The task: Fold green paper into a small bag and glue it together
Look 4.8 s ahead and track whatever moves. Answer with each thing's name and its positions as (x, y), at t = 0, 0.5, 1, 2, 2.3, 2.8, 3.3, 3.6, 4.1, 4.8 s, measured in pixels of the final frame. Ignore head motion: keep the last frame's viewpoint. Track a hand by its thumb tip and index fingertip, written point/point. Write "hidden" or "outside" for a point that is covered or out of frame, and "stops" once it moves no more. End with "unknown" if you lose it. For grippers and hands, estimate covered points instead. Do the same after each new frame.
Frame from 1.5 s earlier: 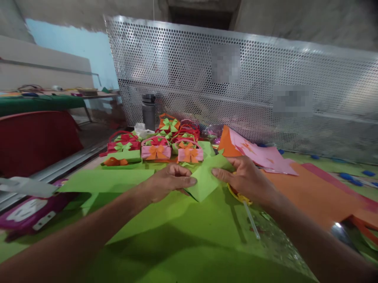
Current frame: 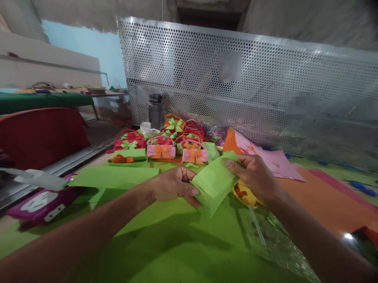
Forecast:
green paper being folded into a bag: (216, 182) (205, 175) (204, 157) (192, 181) (194, 179) (193, 186) (185, 199) (186, 199) (188, 199) (191, 200)
left hand: (202, 197)/(207, 193) (199, 170)/(203, 171) (196, 172)/(193, 183) (186, 215)/(194, 198) (184, 202)/(198, 190) (188, 211)/(190, 215) (182, 243)/(192, 231) (189, 253)/(196, 235) outside/(196, 246) (198, 265)/(189, 233)
right hand: (223, 163)/(218, 164) (232, 150)/(230, 146) (215, 168)/(219, 179) (214, 197)/(209, 185) (214, 201)/(216, 176) (214, 204)/(212, 195) (217, 209)/(224, 216) (224, 246)/(215, 242) (222, 239)/(205, 233) (217, 233)/(208, 226)

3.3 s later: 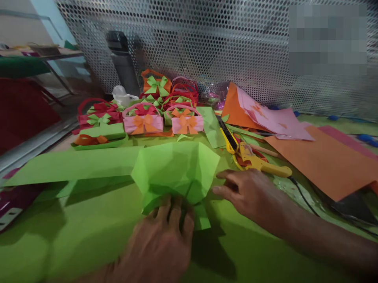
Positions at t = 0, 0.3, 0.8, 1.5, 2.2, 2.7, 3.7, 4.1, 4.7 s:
green paper being folded into a bag: (177, 178) (179, 179) (181, 178) (185, 179) (176, 176) (187, 192) (185, 223) (178, 223) (199, 216)
left hand: (176, 227)/(188, 210) (186, 234)/(193, 213) (198, 271)/(193, 223) (196, 250)/(185, 214) (187, 236)/(195, 223) (97, 109)/(113, 96) (178, 176)/(173, 180) (177, 178)/(171, 182) (176, 180)/(171, 182)
right hand: (215, 187)/(224, 192) (225, 227)/(214, 223) (222, 222)/(202, 215) (216, 213)/(205, 205) (212, 214)/(206, 213) (220, 174)/(205, 177) (192, 192)/(191, 197) (203, 178)/(206, 186) (206, 167)/(198, 173)

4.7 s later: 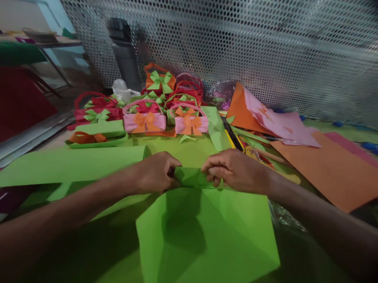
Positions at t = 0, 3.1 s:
green paper being folded into a bag: (204, 226) (220, 236)
left hand: (179, 185)/(174, 187) (177, 196)/(180, 199)
right hand: (212, 173)/(203, 179) (188, 206)/(190, 210)

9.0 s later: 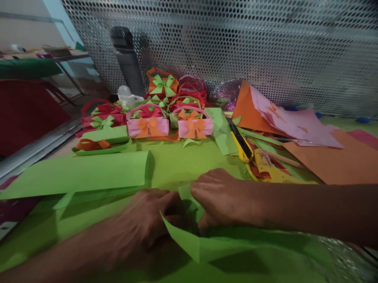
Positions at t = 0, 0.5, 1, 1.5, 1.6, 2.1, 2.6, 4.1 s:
green paper being folded into a bag: (221, 241) (220, 230) (221, 228) (222, 220) (224, 221) (220, 249) (214, 239) (221, 244)
right hand: (202, 228)/(200, 208) (207, 213)/(202, 202) (208, 201)/(203, 202) (206, 200)/(188, 177) (207, 203)/(190, 180) (209, 189)/(203, 174) (209, 175)/(199, 162) (197, 197)/(187, 193)

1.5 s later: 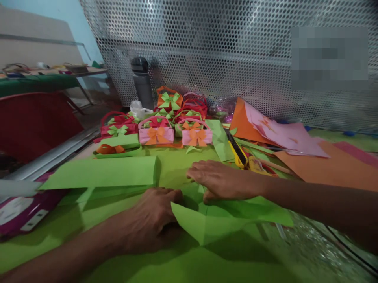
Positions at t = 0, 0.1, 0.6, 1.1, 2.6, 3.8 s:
green paper being folded into a bag: (220, 215) (221, 216) (218, 236) (213, 229) (218, 233) (214, 223)
left hand: (180, 223)/(188, 225) (180, 220)/(191, 222) (186, 178)/(184, 186) (191, 193)/(174, 197) (173, 197)/(181, 198) (172, 197)/(196, 192)
right hand: (206, 198)/(190, 179) (207, 201)/(192, 182) (208, 187)/(204, 175) (208, 175)/(201, 165) (198, 194)/(190, 191) (206, 190)/(204, 191)

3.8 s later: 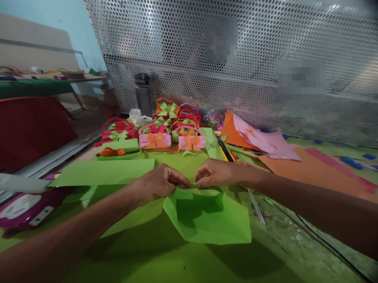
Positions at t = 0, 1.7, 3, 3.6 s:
green paper being folded into a bag: (207, 214) (205, 205) (205, 214) (218, 222)
left hand: (171, 192)/(191, 188) (189, 164)/(196, 171) (186, 168)/(188, 185) (178, 194)/(176, 200)
right hand: (200, 186)/(198, 188) (197, 166)/(197, 171) (195, 176)/(198, 179) (190, 198)/(191, 196)

